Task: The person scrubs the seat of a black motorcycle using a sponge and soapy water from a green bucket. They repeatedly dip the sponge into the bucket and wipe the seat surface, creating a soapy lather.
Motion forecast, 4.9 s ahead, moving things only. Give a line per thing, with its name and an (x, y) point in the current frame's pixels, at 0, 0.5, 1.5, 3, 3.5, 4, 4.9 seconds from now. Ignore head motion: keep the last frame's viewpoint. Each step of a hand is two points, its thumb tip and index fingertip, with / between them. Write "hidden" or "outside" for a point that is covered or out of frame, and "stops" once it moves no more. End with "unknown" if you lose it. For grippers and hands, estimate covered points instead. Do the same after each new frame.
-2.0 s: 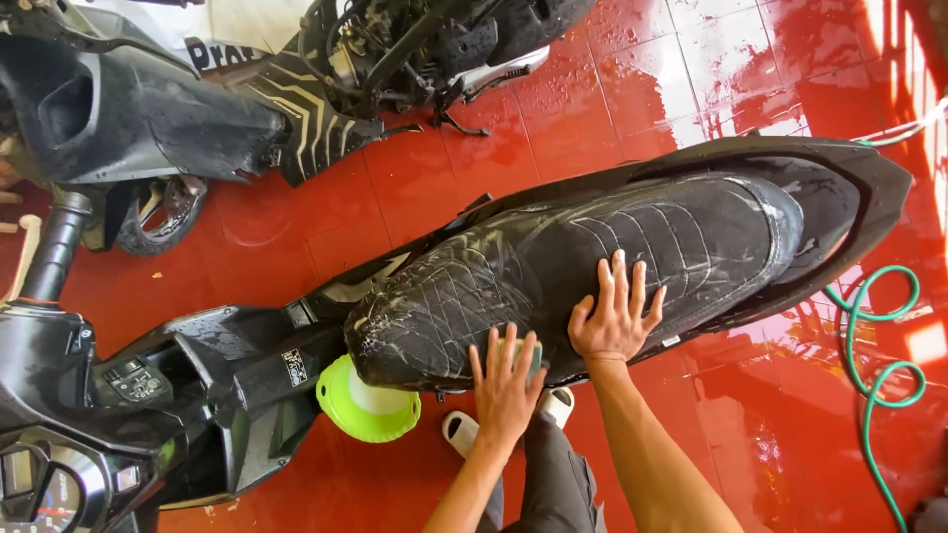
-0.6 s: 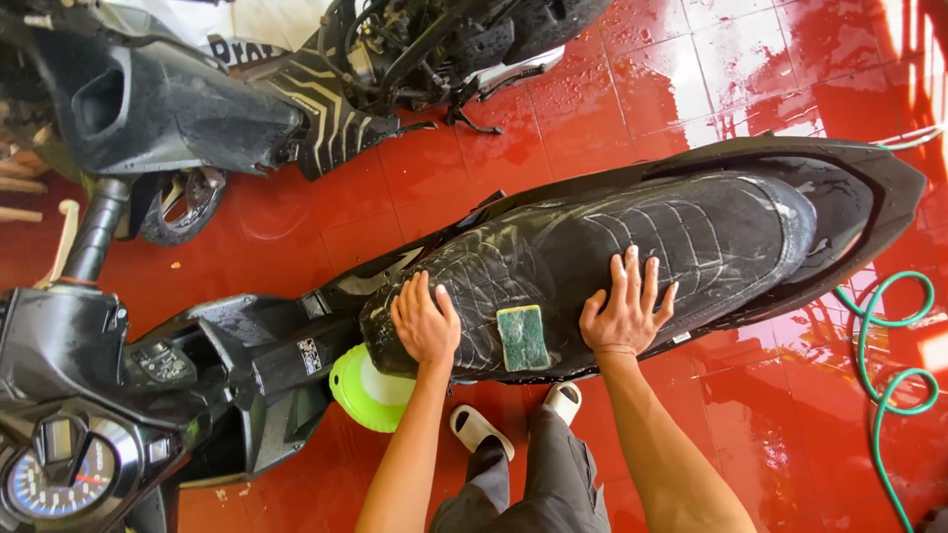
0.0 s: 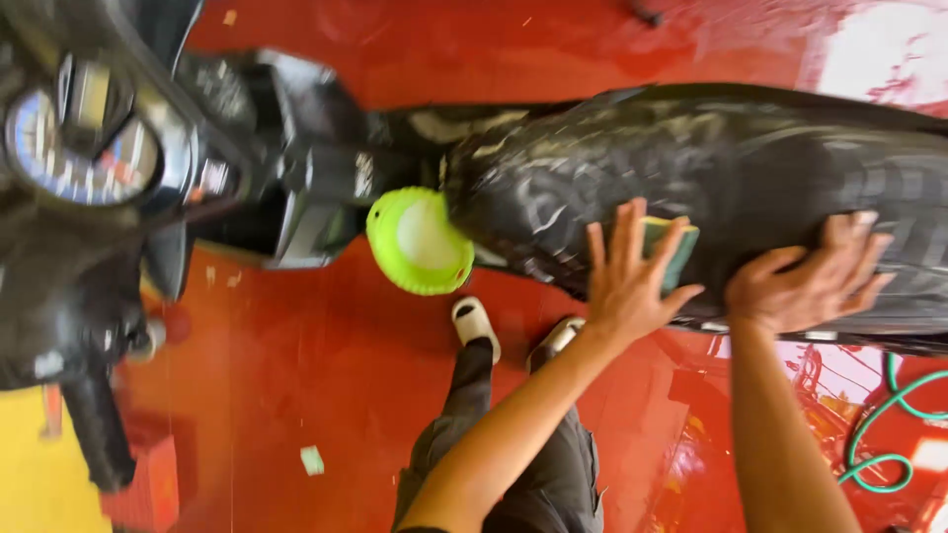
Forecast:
yellow and green sponge: (665, 253) (410, 281) (426, 242) (567, 352) (510, 237) outside (704, 292)
left hand: (700, 284)/(682, 214) (417, 288)/(393, 270) (437, 245)/(410, 239) (426, 298)/(421, 246) (483, 234)/(440, 182) (565, 163)/(505, 125) (570, 167)/(526, 117)

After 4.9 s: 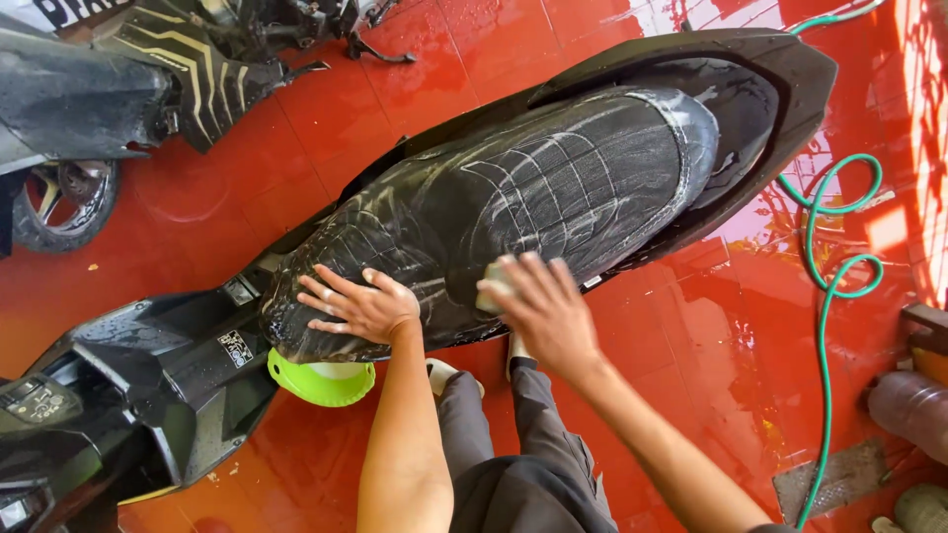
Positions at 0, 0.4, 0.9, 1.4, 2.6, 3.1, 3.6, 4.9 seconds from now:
yellow and green sponge: (502, 284) (618, 153) (670, 115) (615, 180) (487, 269) (436, 198) (598, 119) (444, 149)
right hand: (504, 302)/(492, 273) (592, 184)/(608, 146) (629, 138)/(652, 101) (585, 210)/(595, 176) (486, 288)/(474, 258) (440, 228)/(425, 191) (561, 142)/(581, 102) (416, 169)/(427, 146)

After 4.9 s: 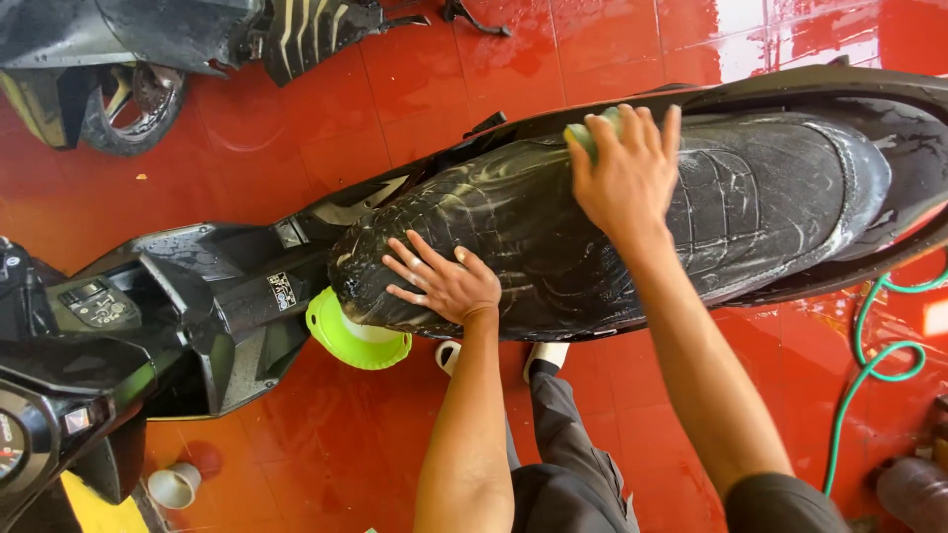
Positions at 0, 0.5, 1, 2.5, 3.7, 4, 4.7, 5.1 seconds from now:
yellow and green sponge: (598, 133) (617, 225) (601, 288) hidden (757, 353) (579, 352) (702, 324) (513, 357)
left hand: (458, 249)/(408, 232) (458, 253)/(409, 235) (459, 253)/(410, 235) (450, 254)/(410, 229) (441, 261)/(405, 240) (460, 248)/(421, 230) (481, 234)/(428, 216) (475, 228)/(429, 211)
right hand: (559, 149)/(579, 126) (598, 248)/(606, 211) (587, 303)/(593, 274) unknown

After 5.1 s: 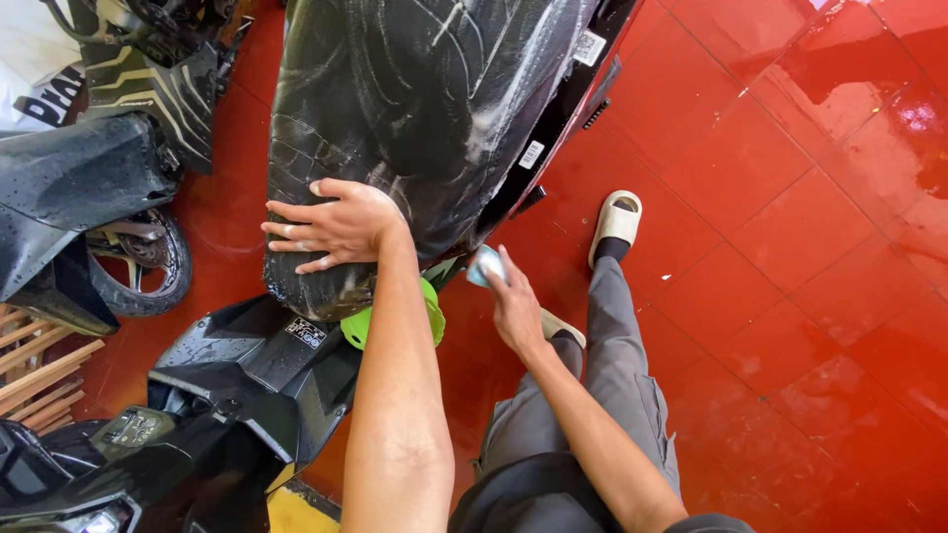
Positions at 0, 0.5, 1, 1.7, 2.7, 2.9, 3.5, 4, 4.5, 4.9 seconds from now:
yellow and green sponge: (487, 268) (647, 130) (530, 165) (601, 65) (545, 185) (614, 33) (614, 101) outside outside outside
left hand: (317, 189)/(273, 207) (309, 192)/(265, 208) (316, 193)/(275, 210) (310, 205)/(270, 220) (333, 117)/(292, 144) (320, 71)/(286, 134) (356, 114)/(305, 161) (355, 98)/(306, 147) (359, 115)/(311, 158) (360, 114)/(312, 158)
right hand: (495, 282)/(484, 264) (627, 143)/(654, 111) (516, 187)/(509, 175) (582, 91)/(606, 47) (536, 196)/(551, 168) (595, 57)/(613, 20) (596, 129)/(620, 78) outside outside outside

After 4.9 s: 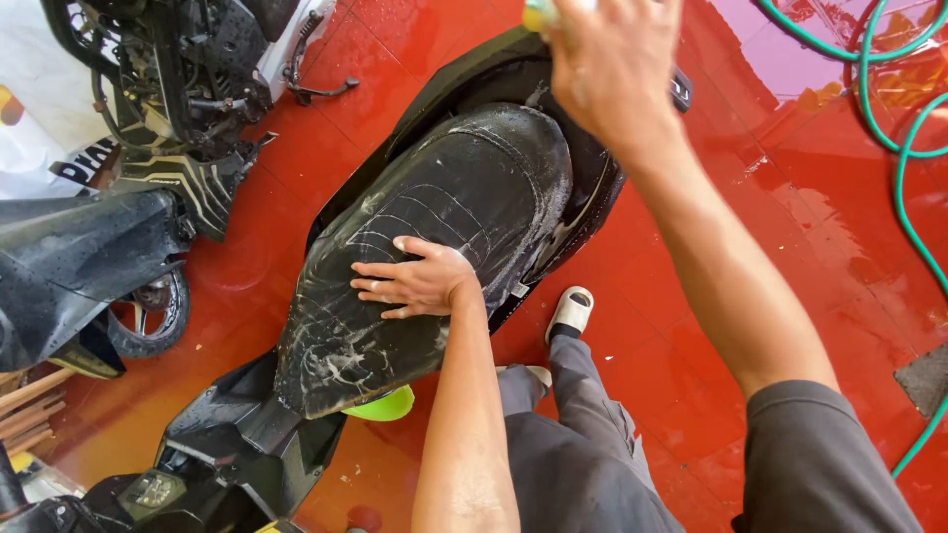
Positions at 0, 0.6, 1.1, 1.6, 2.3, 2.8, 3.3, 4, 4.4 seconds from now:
yellow and green sponge: (551, 13) (577, 12) (412, 82) (373, 130) (579, 27) (591, 219) (618, 35) (546, 69) (495, 68)
left hand: (399, 243)/(355, 270) (410, 223)/(362, 249) (401, 223)/(354, 251) (402, 223)/(354, 251) (400, 229)/(352, 255) (400, 245)/(357, 267) (398, 248)/(354, 273) (384, 249)/(342, 274) (386, 253)/(341, 278)
right hand: (542, 27)/outside (559, 43)/outside (415, 98)/(404, 77) (370, 138)/(390, 127) (562, 50)/(542, 13) (568, 228)/(568, 196) (610, 72)/(625, 25) (547, 105)/(504, 69) (533, 101)/(483, 96)

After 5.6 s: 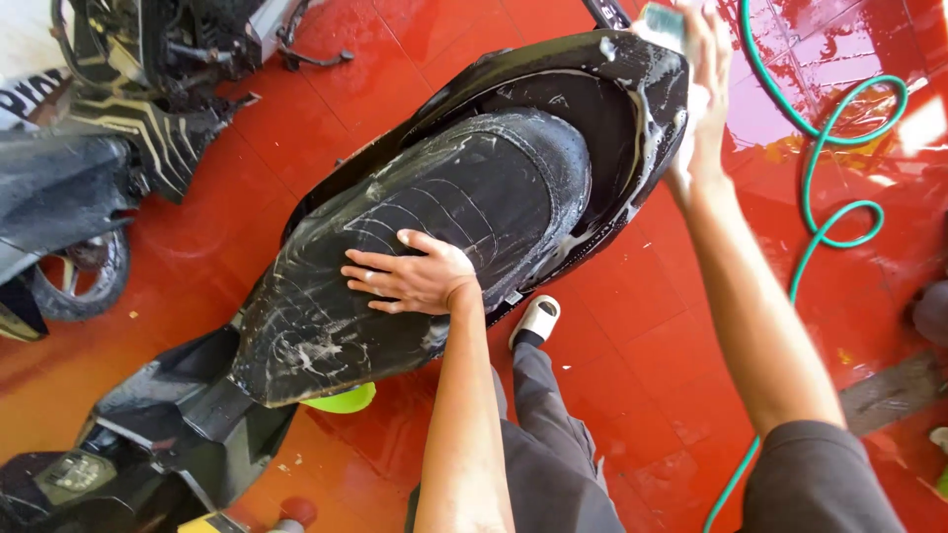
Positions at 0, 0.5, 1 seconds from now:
yellow and green sponge: (662, 30) (740, 144) (564, 282)
right hand: (669, 84)/(658, 29) (714, 168)/(718, 150) (565, 290)/(562, 267)

